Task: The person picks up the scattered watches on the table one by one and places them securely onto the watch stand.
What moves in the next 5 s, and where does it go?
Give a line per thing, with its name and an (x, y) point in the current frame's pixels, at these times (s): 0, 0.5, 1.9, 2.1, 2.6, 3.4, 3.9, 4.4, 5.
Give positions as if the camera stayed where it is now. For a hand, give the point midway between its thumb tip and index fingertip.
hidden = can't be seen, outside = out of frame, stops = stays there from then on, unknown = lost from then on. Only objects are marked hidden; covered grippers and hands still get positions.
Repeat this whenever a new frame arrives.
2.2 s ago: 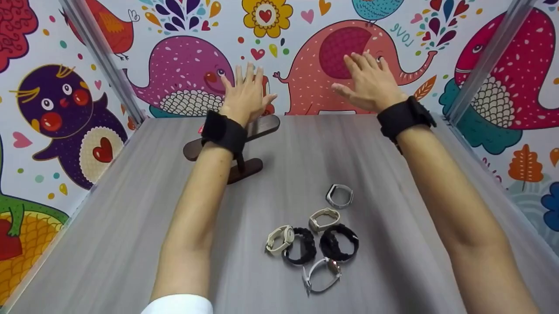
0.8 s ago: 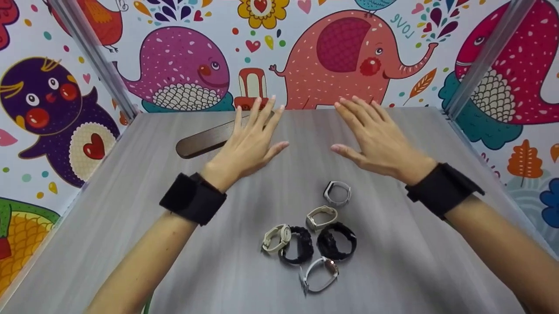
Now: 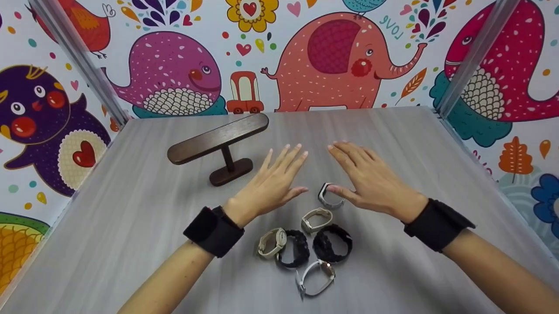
light gray fitness band: (329, 196) (329, 196) (325, 186) (322, 174) (316, 164) (308, 169) (260, 166) (182, 158) (151, 152)
left hand: (306, 174) (313, 184) (318, 192) (316, 178) (315, 164) (310, 172) (263, 168) (185, 161) (153, 156)
right hand: (328, 172) (328, 183) (325, 190) (323, 180) (315, 171) (305, 175) (292, 162) (283, 141) (266, 123)

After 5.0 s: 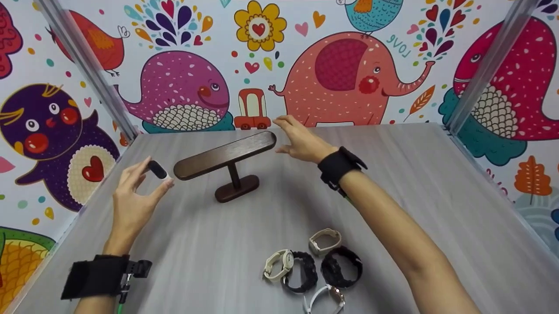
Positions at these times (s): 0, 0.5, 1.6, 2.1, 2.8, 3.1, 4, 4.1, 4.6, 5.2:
light gray fitness band: (158, 170) (175, 170) (206, 160) (216, 158) (222, 157) stops
left hand: (160, 173) (176, 173) (210, 165) (218, 162) (224, 158) (236, 159) (310, 233) (319, 242) (328, 273) (329, 274)
right hand: (273, 141) (263, 145) (263, 145) (262, 144) (263, 145) (267, 146) (325, 203) (332, 220) (337, 273) (337, 275)

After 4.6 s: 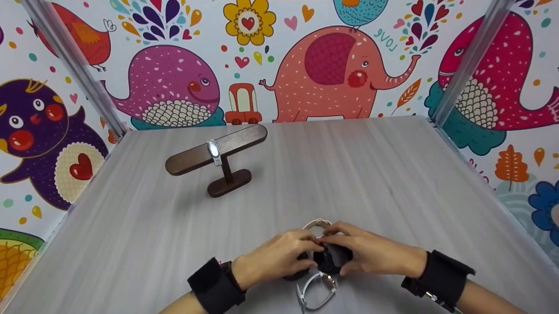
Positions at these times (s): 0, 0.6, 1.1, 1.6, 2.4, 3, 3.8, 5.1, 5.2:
black round sports watch: (333, 256) (332, 256) (335, 203) (317, 188) (305, 197) (295, 167) (280, 131) (254, 135) (250, 136)
left hand: (321, 260) (321, 261) (311, 216) (313, 193) (302, 196) (223, 168) (187, 164) stops
right hand: (329, 260) (330, 262) (335, 210) (320, 195) (303, 203) (293, 171) (278, 133) (253, 138) (249, 139)

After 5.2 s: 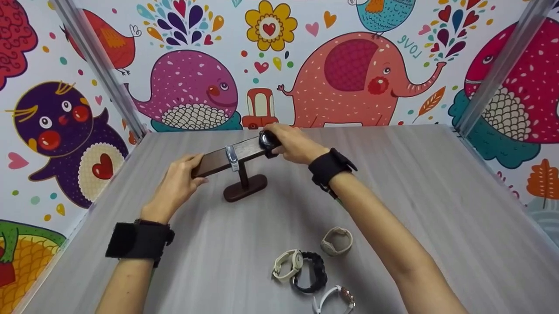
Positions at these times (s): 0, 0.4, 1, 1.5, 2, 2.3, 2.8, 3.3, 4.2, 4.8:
black round sports watch: (268, 142) (255, 148) (245, 150) stops
cream round-dial watch: (288, 264) (288, 264) (288, 264) (288, 264) (288, 264) (288, 264) (288, 264) (291, 263) (293, 253) (292, 237)
left hand: (205, 169) (205, 169) (205, 169) (206, 171) (222, 173) (249, 183) (275, 230) (294, 268) (294, 259) (293, 237)
right hand: (267, 145) (252, 149) (243, 153) (243, 152) (244, 155) (253, 171) (289, 210) (296, 267) (293, 255) (292, 241)

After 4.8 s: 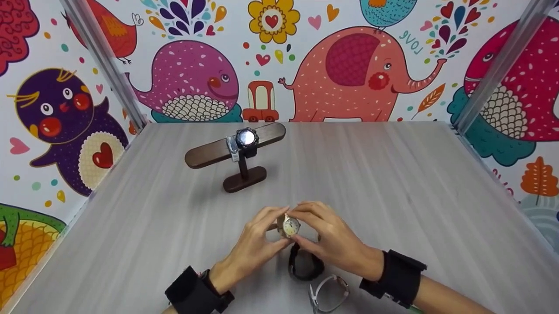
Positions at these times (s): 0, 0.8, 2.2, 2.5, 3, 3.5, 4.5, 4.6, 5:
cream round-dial watch: (290, 226) (267, 207) (185, 158) (188, 158) (195, 156) (202, 154) (214, 152) (215, 151) (219, 150)
left hand: (291, 226) (270, 209) (189, 161) (190, 161) (199, 159) (206, 157) (218, 156) (219, 156) (223, 155)
right hand: (290, 230) (276, 194) (275, 135) stops

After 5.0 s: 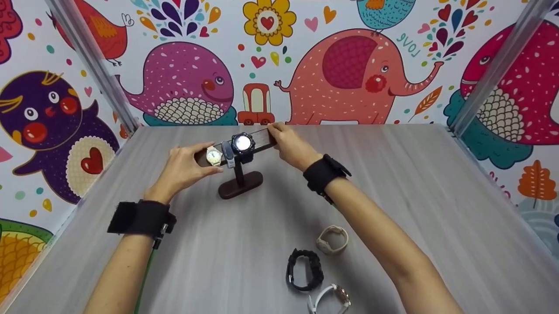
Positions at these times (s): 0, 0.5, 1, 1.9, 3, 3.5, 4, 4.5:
black rugged-strap watch: (305, 270) (305, 270) (305, 270) (305, 270) (310, 260) (312, 231) (319, 238) (318, 237)
left hand: (218, 161) (219, 159) (242, 167) (299, 259) (307, 261) (309, 235) (314, 242) (315, 241)
right hand: (271, 139) (271, 141) (285, 150) (315, 259) (312, 262) (321, 236) (321, 243) (318, 243)

